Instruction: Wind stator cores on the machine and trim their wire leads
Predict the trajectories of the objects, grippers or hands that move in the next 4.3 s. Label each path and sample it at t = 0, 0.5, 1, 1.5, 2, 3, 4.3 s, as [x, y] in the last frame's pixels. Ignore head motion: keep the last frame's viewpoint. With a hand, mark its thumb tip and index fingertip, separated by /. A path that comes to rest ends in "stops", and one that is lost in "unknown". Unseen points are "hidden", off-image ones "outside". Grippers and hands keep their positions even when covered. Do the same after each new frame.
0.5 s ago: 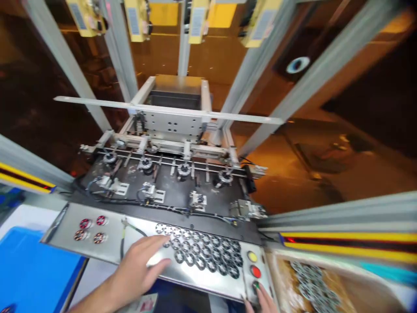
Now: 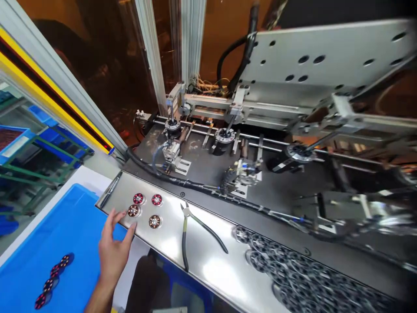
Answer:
copper-wound stator: [134, 210] [123, 237] outside hidden hidden hidden outside
left hand: [134, 225]/[116, 208] [133, 214]/[111, 202] outside unknown

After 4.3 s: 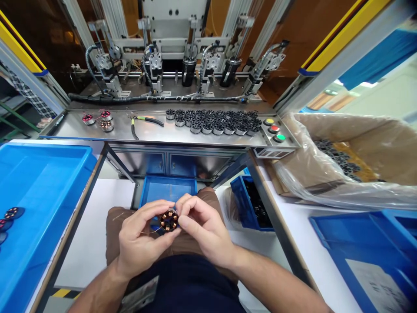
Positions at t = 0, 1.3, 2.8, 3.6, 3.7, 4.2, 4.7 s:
copper-wound stator: [169, 221] [165, 220] [164, 224] [168, 229] [170, 227] [165, 224] [171, 212]
left hand: [174, 229]/[169, 209] [172, 229]/[166, 207] [171, 232]/[167, 208] [177, 247]/[179, 217] [181, 249]/[176, 213] [179, 239]/[160, 211] [159, 229]/[173, 206]
right hand: [179, 218]/[184, 222] [181, 218]/[185, 224] [182, 235]/[177, 238] [180, 242]/[174, 240] [183, 239]/[176, 237] [182, 224]/[175, 229] [187, 215]/[182, 221]

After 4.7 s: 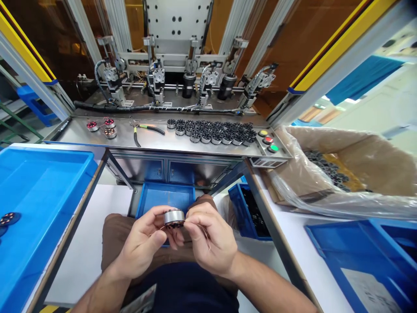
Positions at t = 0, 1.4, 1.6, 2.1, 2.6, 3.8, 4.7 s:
copper-wound stator: [174, 218] [175, 227] [176, 225] [176, 226] [177, 230] [174, 237] [172, 243]
left hand: [163, 235]/[175, 212] [179, 240]/[169, 219] [179, 238]/[171, 216] [171, 253]/[167, 212] [175, 235]/[184, 229] [165, 261]/[181, 234] [151, 210]/[175, 217]
right hand: [189, 221]/[185, 227] [185, 215]/[186, 230] [184, 215]/[186, 230] [188, 221]/[186, 229] [191, 251]/[199, 205] [191, 239]/[183, 239] [182, 232]/[182, 238]

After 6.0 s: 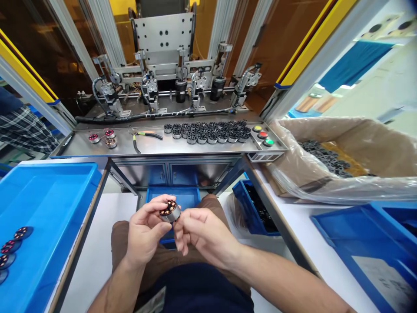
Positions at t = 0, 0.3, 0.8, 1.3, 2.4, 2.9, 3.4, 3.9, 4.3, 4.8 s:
copper-wound stator: [170, 211] [179, 216] [180, 219] [176, 219] [162, 233] [132, 221] [134, 222] [148, 218] [159, 218] [158, 221]
green and black wire cutters: [139, 136] [139, 136] [139, 136] [139, 136] [139, 136] [139, 136] [150, 133] [189, 235] [188, 246] [187, 245]
left hand: [170, 225]/[165, 207] [177, 233]/[166, 203] [185, 231]/[181, 206] [181, 229]/[178, 208] [164, 244]/[165, 225] [132, 227]/[127, 211] [135, 233]/[129, 213] [151, 227]/[145, 208] [162, 227]/[157, 208] [160, 231]/[154, 211]
right hand: [185, 216]/[178, 232] [188, 222]/[173, 219] [191, 238]/[186, 217] [199, 214]/[200, 221] [185, 220]/[187, 225] [130, 150]/[142, 136] [145, 133]/[148, 138] [189, 260]/[179, 225] [190, 270]/[176, 230] [194, 262]/[175, 233]

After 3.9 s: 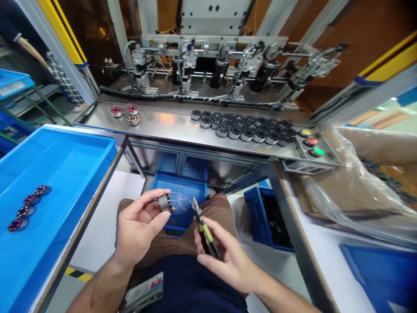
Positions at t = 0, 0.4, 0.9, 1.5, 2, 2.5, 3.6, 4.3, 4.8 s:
copper-wound stator: [165, 203] [177, 207] [176, 210] [177, 215] [181, 220] [180, 222] [179, 216] [178, 216] [162, 210]
green and black wire cutters: [205, 230] [204, 243] [203, 241] [202, 243] [202, 241] [206, 233] [212, 248] [209, 244] [201, 212]
left hand: [167, 214]/[163, 193] [179, 217]/[177, 196] [177, 220]/[174, 198] [174, 221]/[179, 211] [177, 226]/[182, 215] [177, 231]/[183, 219] [171, 224]/[177, 211] [170, 223]/[175, 207] [164, 222]/[150, 196]
right hand: [200, 255]/[194, 217] [201, 265]/[194, 223] [205, 258]/[192, 226] [205, 261]/[191, 227] [206, 261]/[191, 222] [206, 253]/[197, 218] [223, 283]/[204, 231] [212, 271]/[190, 232] [201, 231]/[190, 198]

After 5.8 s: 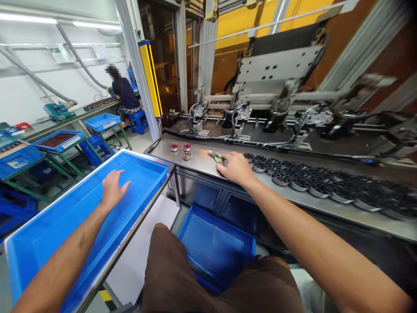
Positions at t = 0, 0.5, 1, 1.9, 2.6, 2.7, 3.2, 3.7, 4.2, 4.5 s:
copper-wound stator: [121, 203] [112, 199] stops
red-wound stator: [174, 147] [174, 147] [159, 141] [226, 260] [228, 255] [227, 254] [234, 254] [237, 263] [238, 261] [241, 259]
green and black wire cutters: [218, 159] [219, 156] [209, 154] [226, 162] stops
left hand: [131, 182]/[128, 173] [174, 139]/[173, 138] [165, 144]/[158, 138] [229, 276]/[222, 234] [229, 268]/[226, 232] [229, 267]/[226, 232] [229, 267]/[230, 233] [240, 281]/[231, 233] [237, 275]/[236, 244] [250, 291]/[245, 246]
right hand: [218, 164]/[220, 159] [223, 152]/[226, 145] [204, 159]/[208, 155] [273, 307]/[269, 302] [238, 286]/[230, 287] [234, 290]/[228, 288] [264, 285]/[252, 281] outside [259, 268]/[266, 283] [255, 276]/[264, 292]

